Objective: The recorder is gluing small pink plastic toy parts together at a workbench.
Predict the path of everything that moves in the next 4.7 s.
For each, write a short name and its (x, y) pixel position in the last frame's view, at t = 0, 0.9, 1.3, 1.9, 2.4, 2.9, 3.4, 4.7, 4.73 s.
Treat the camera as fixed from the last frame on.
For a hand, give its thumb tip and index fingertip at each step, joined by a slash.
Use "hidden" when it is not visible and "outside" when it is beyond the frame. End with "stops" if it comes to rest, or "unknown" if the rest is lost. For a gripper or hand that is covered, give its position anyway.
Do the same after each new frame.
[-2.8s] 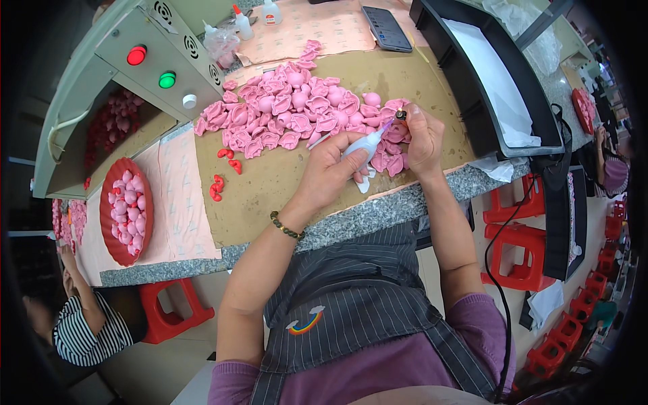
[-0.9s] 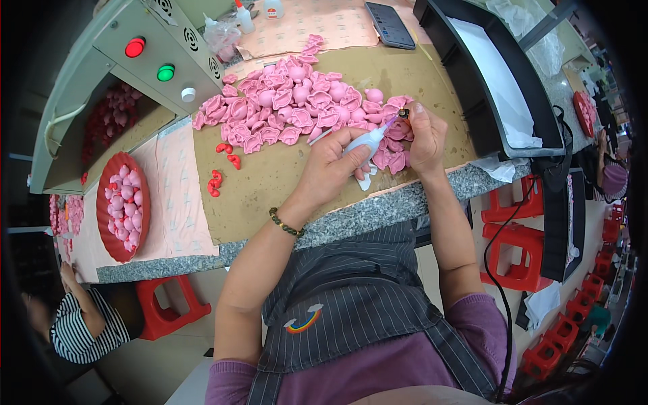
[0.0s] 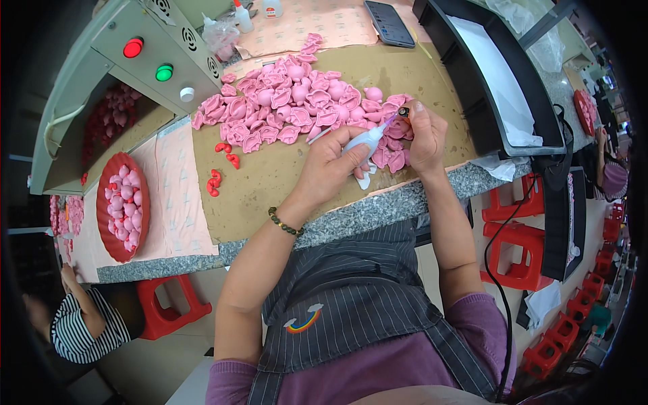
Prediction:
small white glue bottle with purple nozzle: (366, 142) (359, 140) (370, 130) (289, 172) (308, 150) (314, 169) (296, 182) (317, 200) (317, 200)
orange lighter: (405, 117) (406, 113) (430, 107) (435, 115) stops
pink plastic toy body half: hidden hidden hidden hidden hidden hidden (258, 179) (273, 205) (274, 205)
left hand: (368, 147)/(373, 139) (365, 147)/(370, 137) (371, 146)/(372, 123) (237, 160)/(210, 141) (244, 124)/(233, 112) (253, 148)/(247, 133) (246, 190)/(245, 175) (271, 207)/(270, 194) (272, 207)/(270, 194)
right hand: (416, 104)/(401, 120) (421, 101)/(408, 113) (429, 95)/(431, 87) (283, 175)/(279, 171) (297, 154)/(293, 145) (289, 179)/(289, 172) (292, 177)/(279, 173) (292, 218)/(288, 204) (292, 219)/(288, 206)

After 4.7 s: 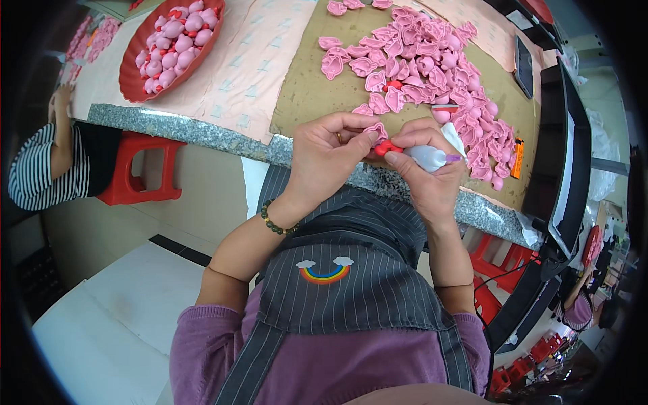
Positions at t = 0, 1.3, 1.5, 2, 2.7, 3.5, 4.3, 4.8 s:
small white glue bottle with purple nozzle: (428, 158) (428, 159) (435, 161) (433, 171) (496, 128) (464, 107) (426, 122) (426, 122)
pink plastic toy body half: (376, 133) (396, 144) (400, 147) (400, 155) (374, 137) (361, 95) (369, 106) (369, 106)
red plastic toy feet piece: (387, 149) (383, 148) (386, 149) (385, 151) (358, 130) (348, 100) (354, 112) (354, 111)
left hand: (373, 134)/(378, 121) (383, 157)/(391, 123) (384, 159)/(389, 125) (385, 161)/(391, 139) (367, 141)/(364, 89) (348, 106)/(349, 79) (357, 120)/(361, 94) (358, 119)/(362, 96)
right hand: (388, 158)/(397, 144) (403, 145)/(402, 133) (403, 152)/(404, 139) (404, 157)/(402, 149) (468, 122)/(466, 100) (452, 112)/(458, 97) (409, 130)/(424, 112) (410, 129)/(424, 110)

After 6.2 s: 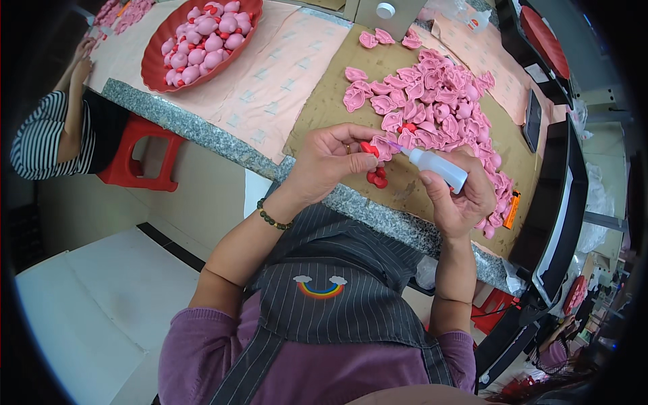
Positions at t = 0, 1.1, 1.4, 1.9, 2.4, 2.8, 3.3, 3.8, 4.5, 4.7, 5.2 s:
pink plastic toy body half: (384, 147) (378, 139) (373, 136) (372, 133) (371, 133) (373, 135) (372, 133) (372, 134) (377, 138) stops
red plastic toy feet piece: (370, 150) (365, 143) (362, 141) (361, 139) (362, 138) (362, 140) (362, 139) (361, 139) (366, 145) stops
left hand: (372, 160)/(382, 134) (368, 152)/(376, 124) (366, 148)/(374, 121) (364, 146)/(371, 118) (365, 146)/(370, 116) (367, 148)/(372, 119) (365, 146)/(372, 118) (364, 146)/(371, 118) (371, 157)/(374, 123) stops

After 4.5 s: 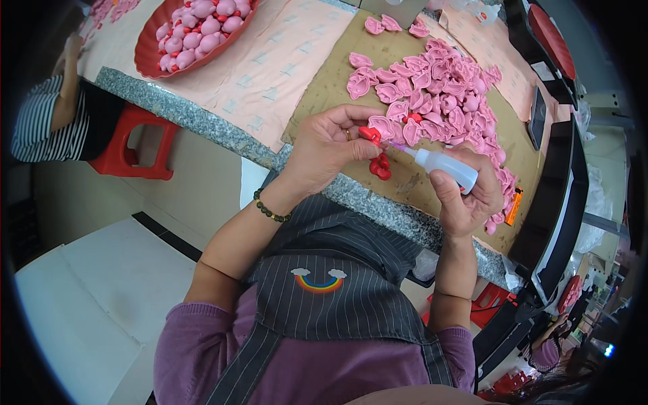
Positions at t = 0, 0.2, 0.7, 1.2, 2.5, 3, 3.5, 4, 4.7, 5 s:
small white glue bottle with purple nozzle: (448, 169) (442, 169) (439, 168) (447, 167) (512, 170) (518, 159) (506, 137) (510, 195) (450, 189) (459, 192)
pink plastic toy body half: (382, 128) (382, 130) (382, 129) (380, 125) (367, 124) (366, 140) (369, 143) (389, 151) (418, 156) (416, 155)
red plastic toy feet piece: (370, 135) (371, 137) (371, 136) (368, 130) (354, 127) (351, 142) (355, 144) (375, 152) (404, 156) (403, 154)
pink plastic toy body half: hidden hidden hidden hidden hidden hidden (485, 131) (495, 159) (429, 161) (426, 168)
left hand: (375, 147)/(378, 112) (377, 150)/(382, 113) (377, 151)/(382, 114) (373, 144)/(380, 110) (351, 134)/(363, 109) (352, 150)/(364, 126) (355, 151)/(367, 127) (376, 162)/(389, 137) (404, 164)/(417, 140) (402, 164)/(415, 139)
right hand: (434, 172)/(448, 156) (428, 173)/(443, 158) (423, 171)/(440, 159) (434, 170)/(447, 153) (495, 154)/(495, 150) (500, 148)/(503, 138) (485, 134)/(489, 129) (497, 170)/(501, 168) (429, 169)/(439, 159) (425, 177)/(433, 173)

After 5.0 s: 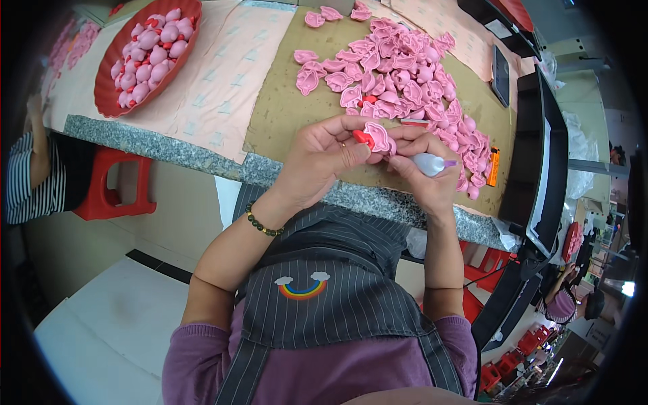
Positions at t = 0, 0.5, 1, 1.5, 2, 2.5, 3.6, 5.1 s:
small white glue bottle with purple nozzle: (429, 164) (423, 158) (426, 179) (425, 180) (424, 181) (421, 182) (412, 183) (409, 176)
pink plastic toy body half: (377, 137) (382, 142) (387, 147) (387, 148) (387, 148) (385, 150) (380, 166) (370, 164)
red plastic toy feet piece: (363, 139) (369, 141) (377, 149) (379, 150) (381, 151) (381, 154) (386, 165) (371, 160)
pink plastic toy body half: (391, 147) (396, 151) (398, 153) (396, 154) (395, 154) (392, 155) (391, 169) (386, 164)
left hand: (364, 149)/(374, 121) (368, 150)/(379, 124) (375, 162)/(383, 135) (379, 163)/(387, 136) (380, 163)/(388, 138) (382, 167)/(385, 138) (378, 168)/(381, 152) (370, 173)/(376, 148)
right hand: (392, 157)/(399, 150) (394, 165)/(402, 137) (393, 165)/(410, 145) (392, 166)/(408, 147) (390, 166)/(405, 151) (387, 169)/(400, 154) (374, 182)/(392, 151) (365, 183)/(385, 149)

